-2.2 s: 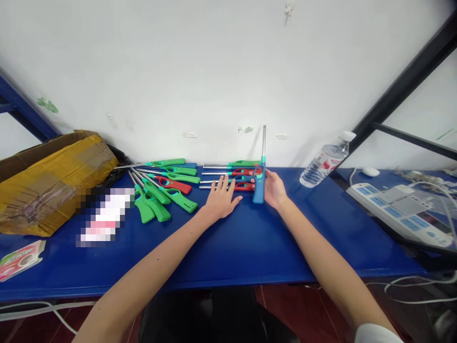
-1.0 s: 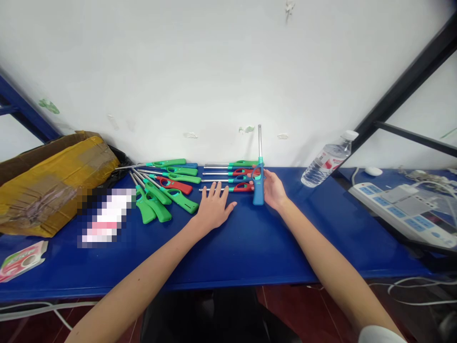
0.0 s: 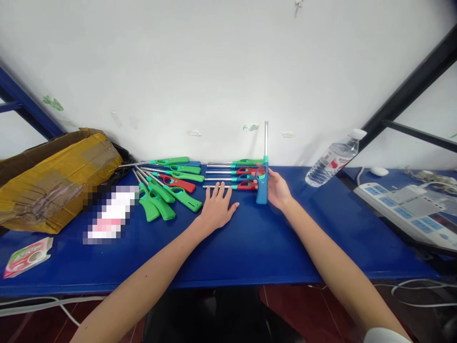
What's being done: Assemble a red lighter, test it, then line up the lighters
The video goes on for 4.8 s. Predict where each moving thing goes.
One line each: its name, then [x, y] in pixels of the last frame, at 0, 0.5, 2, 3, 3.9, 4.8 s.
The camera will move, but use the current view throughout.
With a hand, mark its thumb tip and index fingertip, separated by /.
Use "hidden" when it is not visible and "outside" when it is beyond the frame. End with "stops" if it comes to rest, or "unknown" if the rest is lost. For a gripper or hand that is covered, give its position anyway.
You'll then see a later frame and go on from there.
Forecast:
blue utility lighter: [264, 180] [260, 179] [240, 168] [240, 168] [244, 167] [244, 167]
left hand: [237, 203]/[231, 187] [217, 190]/[213, 181] [210, 190]/[209, 188] stops
right hand: [267, 169]/[257, 165] [261, 169]/[256, 169] [242, 171]/[240, 170] [247, 167]/[245, 165] [233, 212]/[227, 202] [261, 180]/[263, 170]

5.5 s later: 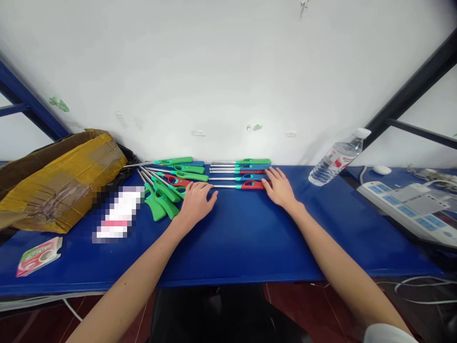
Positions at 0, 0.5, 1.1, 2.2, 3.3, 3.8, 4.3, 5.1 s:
green utility lighter: [181, 194] [181, 194] [199, 203] [210, 198] [233, 194] [239, 193] [242, 190] [249, 175]
left hand: [216, 191]/[215, 189] [216, 192]/[215, 189] [204, 189]/[200, 180] [209, 204]/[219, 194] [215, 198]/[216, 184] [219, 195]/[221, 192] [221, 194]/[228, 185] [228, 202]/[232, 196]
right hand: [263, 180]/[265, 170] [238, 211]/[230, 202] [239, 212]/[232, 204] [238, 211]/[231, 203] [250, 187]/[245, 195] [250, 195]/[245, 183] [248, 196]/[238, 188] [256, 177]/[248, 174]

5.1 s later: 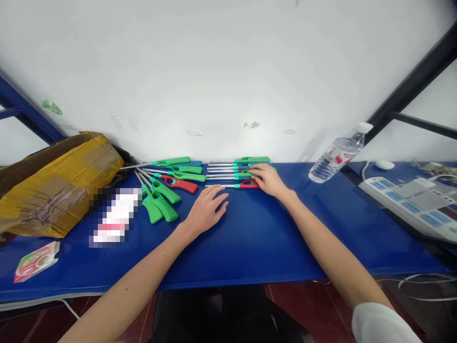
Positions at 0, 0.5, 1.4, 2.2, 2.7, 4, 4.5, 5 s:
red utility lighter: [178, 184] [178, 184] [178, 184] [178, 184] [178, 184] [191, 191] [200, 193] [215, 200]
left hand: [226, 202]/[229, 196] [226, 203]/[230, 198] [227, 205]/[230, 200] [227, 204]/[230, 200] [220, 197]/[224, 193] [202, 200]/[207, 191] [208, 201]/[211, 190] [227, 209]/[234, 198]
right hand: [254, 176]/[246, 173] [253, 176]/[247, 174] [251, 176]/[246, 173] [254, 175]/[250, 172] [260, 174]/[254, 171] [232, 212]/[226, 203] [232, 210]/[226, 202] [234, 202]/[227, 198]

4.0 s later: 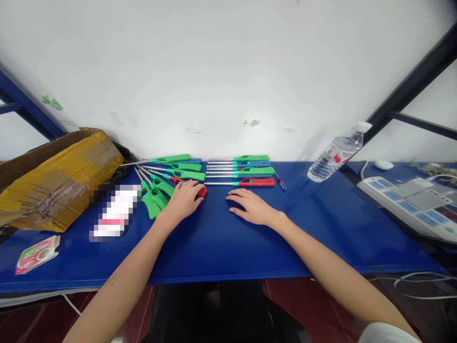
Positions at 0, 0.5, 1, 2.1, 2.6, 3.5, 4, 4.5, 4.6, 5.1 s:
red utility lighter: [190, 187] [199, 189] [216, 195] [232, 180] [235, 183] [232, 189] [236, 194] [245, 184] stops
left hand: [201, 197]/[206, 188] [207, 198]/[210, 187] [226, 206]/[232, 195] [201, 182]/[205, 176] [208, 190]/[212, 186] [209, 191]/[211, 191] [217, 194]/[220, 192] [217, 193]/[222, 184] [218, 193]/[222, 183] [221, 198]/[222, 184]
right hand: [231, 209]/[225, 200] [230, 207]/[225, 199] [233, 199]/[226, 195] [256, 174]/[250, 175] [254, 176]/[248, 177] [249, 185]/[244, 184] [238, 201]/[235, 188] [249, 188]/[243, 182] [252, 186]/[247, 181] [253, 185]/[249, 182]

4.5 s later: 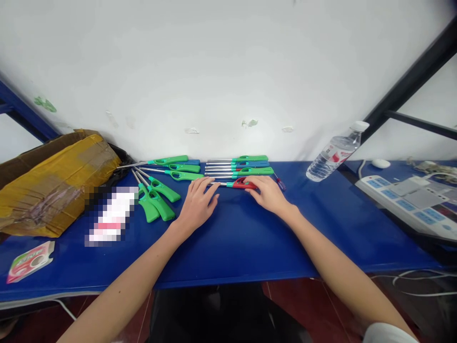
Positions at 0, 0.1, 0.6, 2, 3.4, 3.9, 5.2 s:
left hand: [216, 195]/[221, 185] [216, 195]/[221, 184] [220, 199]/[221, 185] [222, 202]/[221, 187] [223, 206]/[225, 201] [205, 186]/[205, 182] [180, 193]/[177, 181]
right hand: [248, 189]/[242, 183] [251, 187]/[246, 182] [252, 186]/[247, 183] [254, 182]/[249, 180] [233, 210]/[227, 199] stops

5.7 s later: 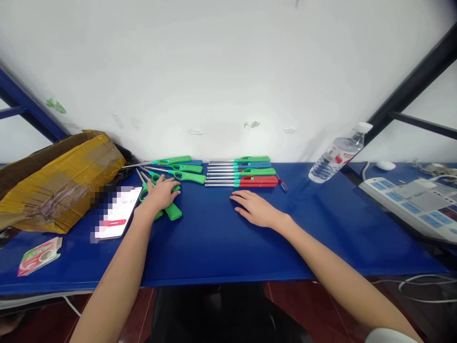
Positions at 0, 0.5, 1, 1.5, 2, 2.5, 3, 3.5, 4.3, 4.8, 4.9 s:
green utility lighter: [170, 187] [176, 180] hidden [235, 191] [250, 182] [254, 183] [261, 169] [248, 154] [244, 157] stops
left hand: [179, 190]/[182, 186] [187, 186]/[189, 180] [209, 191]/[212, 181] [242, 229]/[251, 221] [241, 224]/[247, 207] [236, 216]/[238, 207] [232, 212]/[234, 207] [234, 214]/[235, 209] stops
right hand: [236, 208]/[229, 199] [236, 209]/[228, 200] [236, 208]/[228, 199] [241, 184]/[228, 186] [252, 176]/[246, 175] [257, 175]/[245, 173] [264, 163]/[255, 159] [255, 159]/[250, 150] [253, 160]/[250, 157] stops

